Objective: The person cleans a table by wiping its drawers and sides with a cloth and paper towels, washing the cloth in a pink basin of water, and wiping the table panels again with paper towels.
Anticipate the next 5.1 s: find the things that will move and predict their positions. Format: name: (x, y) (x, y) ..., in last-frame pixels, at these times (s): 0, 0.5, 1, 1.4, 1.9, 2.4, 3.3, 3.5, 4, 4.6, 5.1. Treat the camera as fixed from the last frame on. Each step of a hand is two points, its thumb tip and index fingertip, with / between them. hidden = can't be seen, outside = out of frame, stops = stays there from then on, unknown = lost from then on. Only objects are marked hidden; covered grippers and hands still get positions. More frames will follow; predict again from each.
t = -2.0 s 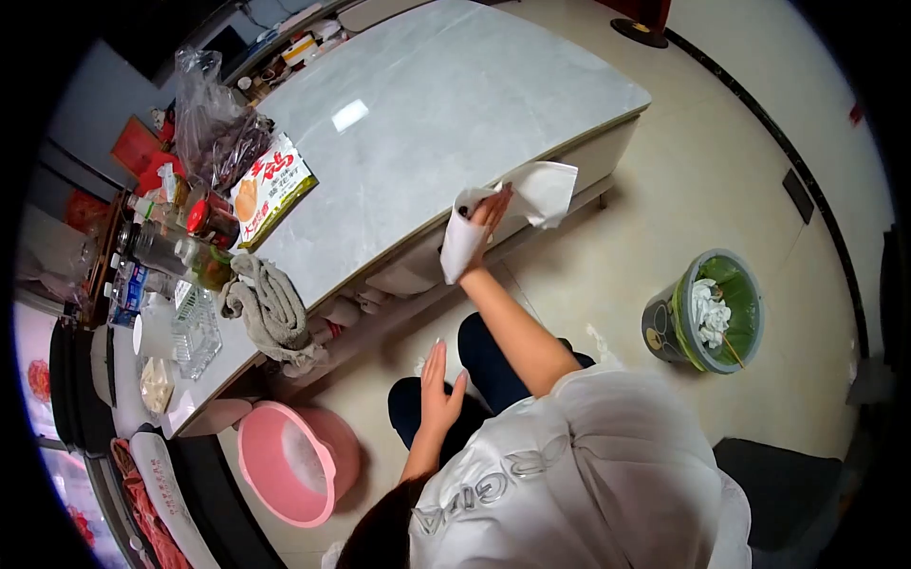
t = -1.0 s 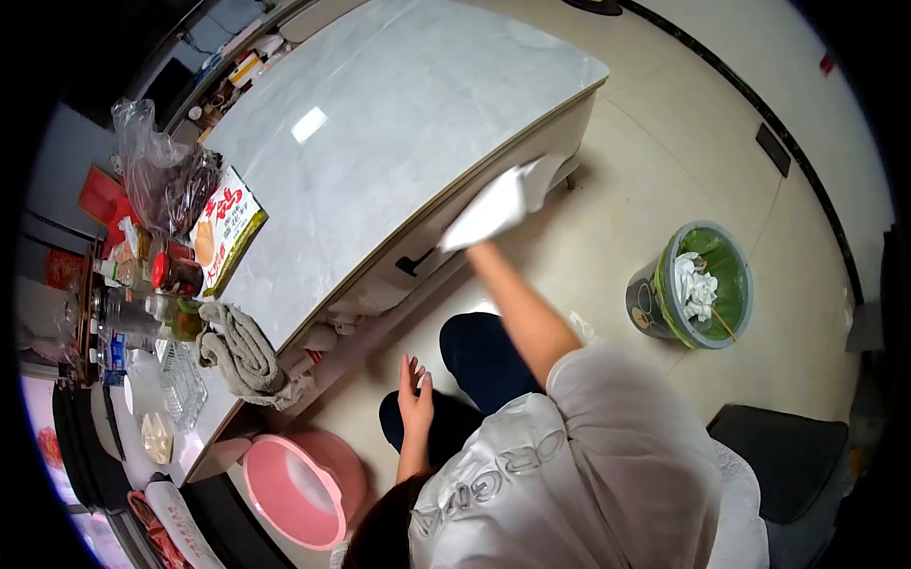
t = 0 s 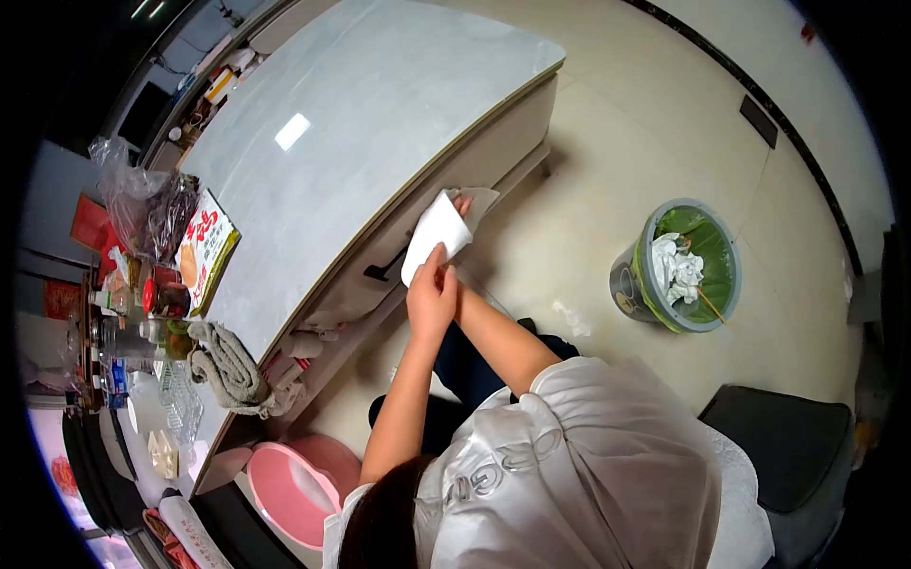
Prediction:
white paper towel: (443, 230) (430, 224) (388, 265) (356, 272) (381, 286) (360, 282) (356, 284) (352, 288) (375, 299) (391, 275) (388, 292)
left hand: (450, 269)/(440, 249) (432, 262)/(395, 240) (375, 298)/(335, 314) (320, 300)/(295, 327) (354, 299)/(339, 320) (327, 293)/(303, 323) (330, 301)/(315, 326) (325, 303)/(307, 328) (327, 313)/(326, 325) (368, 284)/(347, 307) (354, 302)/(342, 320)

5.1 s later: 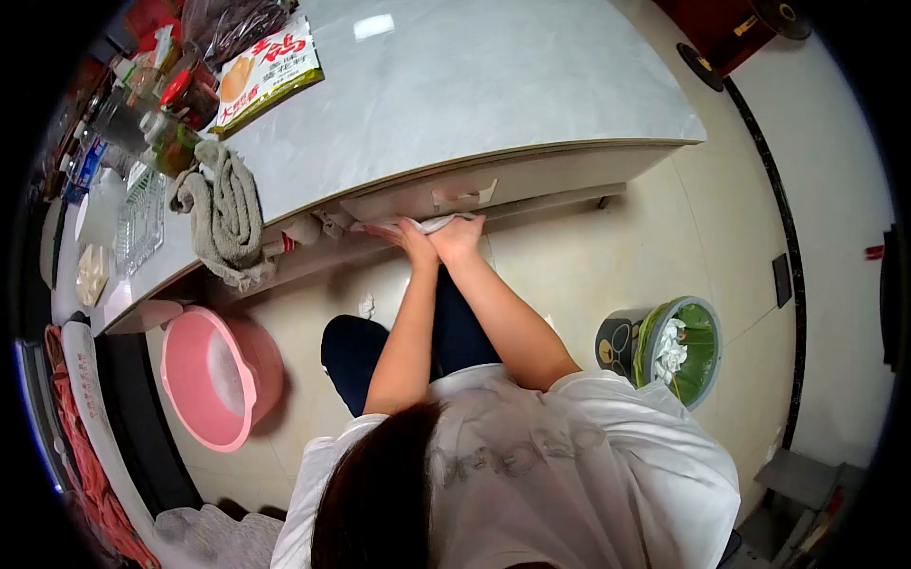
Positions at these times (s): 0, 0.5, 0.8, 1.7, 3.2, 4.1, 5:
white paper towel: (431, 223) (399, 231) (453, 216) (562, 189) (623, 178) (641, 179) (652, 183)
left hand: (396, 214)/(365, 224) (366, 221)/(379, 206) (411, 209)/(415, 199) (475, 248)/(477, 224) (449, 220)/(397, 197) (445, 223)/(399, 195) (444, 227)/(402, 197)
right hand: (483, 204)/(446, 185) (474, 222)/(429, 194) (540, 208)/(498, 179) (550, 173)/(583, 171) (625, 157)/(644, 159) (657, 165)/(665, 166) (610, 160)/(649, 151)

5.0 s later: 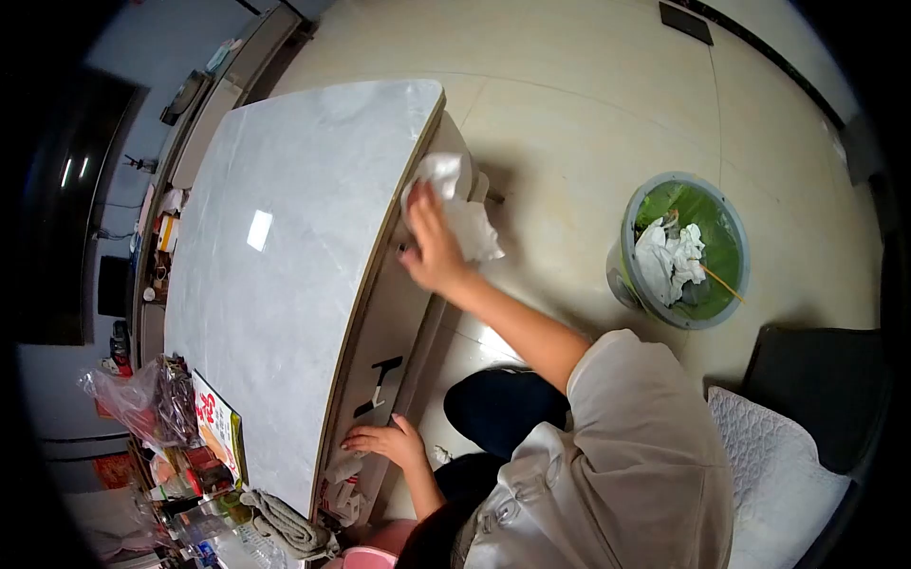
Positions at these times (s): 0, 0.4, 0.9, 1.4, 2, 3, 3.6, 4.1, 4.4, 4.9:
white paper towel: (455, 206) (439, 195) (354, 356) (339, 308) (369, 280) (465, 150) (410, 341) (457, 219) (416, 327) (381, 394)
left hand: (393, 412)/(349, 430) (393, 417)/(349, 429) (393, 417)/(351, 425) (391, 421)/(351, 427) (391, 414)/(350, 427) (396, 412)/(352, 427) (395, 415)/(350, 425) (396, 424)/(355, 429) (397, 450)/(350, 455) (412, 501)/(371, 506)
right hand: (404, 248)/(414, 193) (429, 202)/(441, 165) (346, 373)/(322, 364) (325, 278)/(306, 252) (360, 294)/(376, 258) (455, 156)/(463, 143) (395, 345)/(412, 331) (448, 217)/(456, 205) (414, 330)/(417, 323) (369, 372)/(353, 368)

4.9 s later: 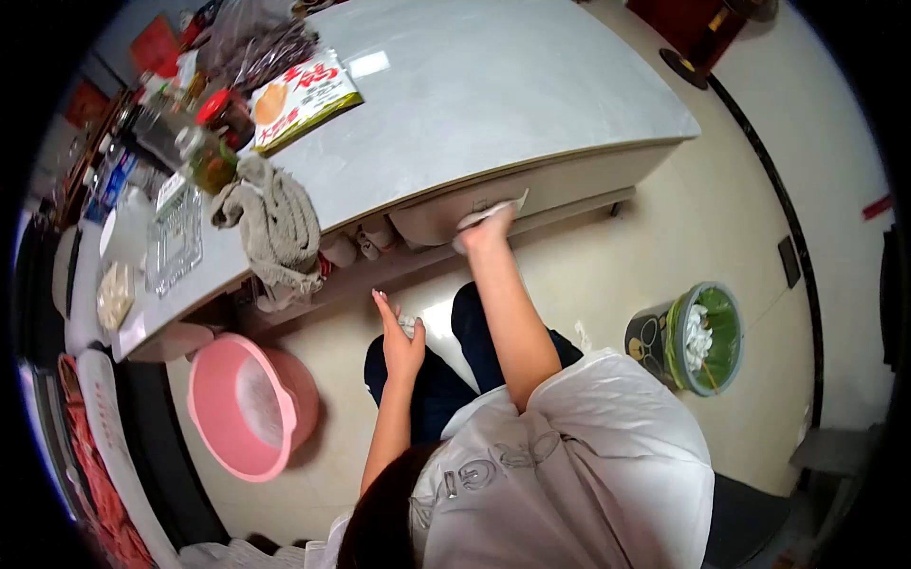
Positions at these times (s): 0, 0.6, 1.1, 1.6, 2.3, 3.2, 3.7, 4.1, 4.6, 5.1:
white paper towel: (487, 216) (456, 215) (453, 248) (355, 287) (386, 289) (320, 298) (392, 299) (411, 307) (395, 301) (278, 387)
left hand: (418, 321)/(373, 291) (414, 330)/(369, 315) (361, 365)/(328, 358) (370, 368)/(346, 356) (366, 391)/(343, 379) (356, 394)/(332, 386) (358, 396)/(338, 387) (353, 395)/(333, 388) (292, 437)/(293, 428) (278, 463)/(282, 459)
right hand: (507, 193)/(490, 179) (420, 230)/(454, 206) (445, 239)/(444, 231) (359, 313)/(346, 289) (394, 307)/(380, 293) (338, 310)/(325, 304) (391, 301)/(395, 296) (411, 313)/(416, 303) (395, 301)/(394, 290) (278, 388)/(274, 380)

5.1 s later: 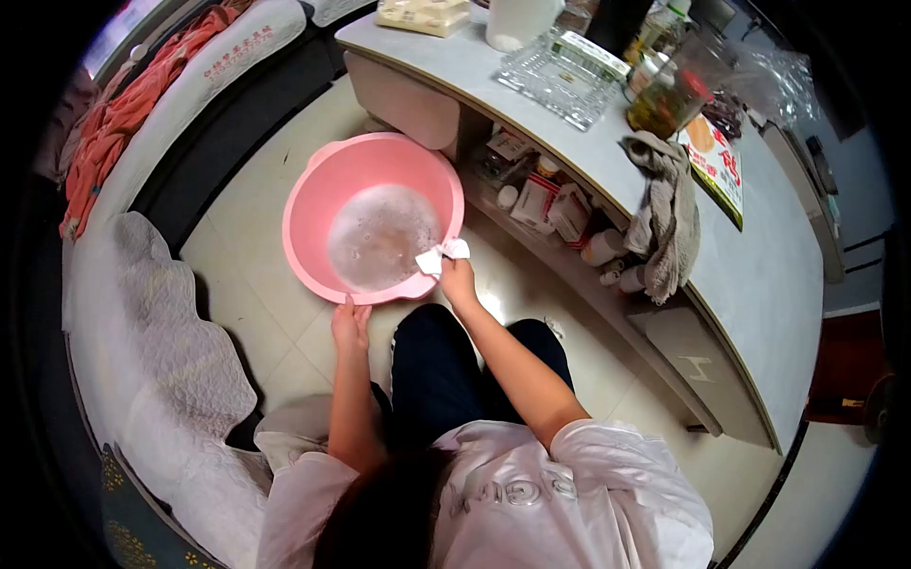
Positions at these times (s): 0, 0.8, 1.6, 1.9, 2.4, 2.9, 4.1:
white paper towel: (441, 256) (397, 264) (362, 248) (357, 267) (437, 255) (726, 246) (744, 283)
gray cloth: (665, 211) (665, 211) (665, 211) (665, 211) (665, 211) (665, 211) (409, 199)
pink basin: (373, 219) (333, 231) (300, 235) stops
left hand: (346, 294)/(352, 294) (309, 309)/(315, 310) (295, 314)/(268, 312) (343, 280)/(343, 263) (373, 232)/(383, 229) (701, 206)/(698, 168) (409, 201)/(394, 173)
right hand: (443, 257)/(443, 246) (396, 266)/(394, 256) (358, 259)/(353, 231) (359, 279)/(358, 232) (500, 279)/(509, 264) (782, 313)/(776, 316) (422, 221)/(449, 169)

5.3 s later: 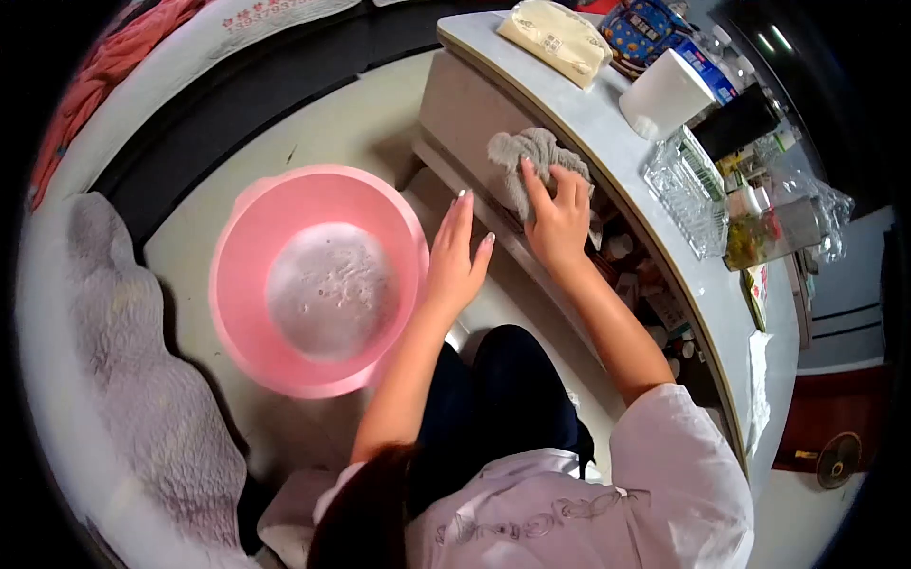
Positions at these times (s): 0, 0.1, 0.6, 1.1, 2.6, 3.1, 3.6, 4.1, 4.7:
gray cloth: (538, 164) (531, 164) (528, 158) (539, 170) (538, 179) (490, 93) (479, 73) (504, 103) (501, 118)
left hand: (489, 239)/(468, 197) (484, 237)/(470, 197) (470, 254)/(466, 220) (476, 260)/(474, 224) (480, 287)/(479, 258) (479, 287)/(478, 259) (479, 282)/(477, 259) stops
right hand: (540, 203)/(527, 164) (530, 199)/(518, 167) (524, 188)/(512, 158) (541, 200)/(531, 165) (518, 196)/(506, 168) (462, 102)/(460, 87) (440, 85)/(441, 77) (468, 105)/(467, 94) (472, 125)/(472, 111)

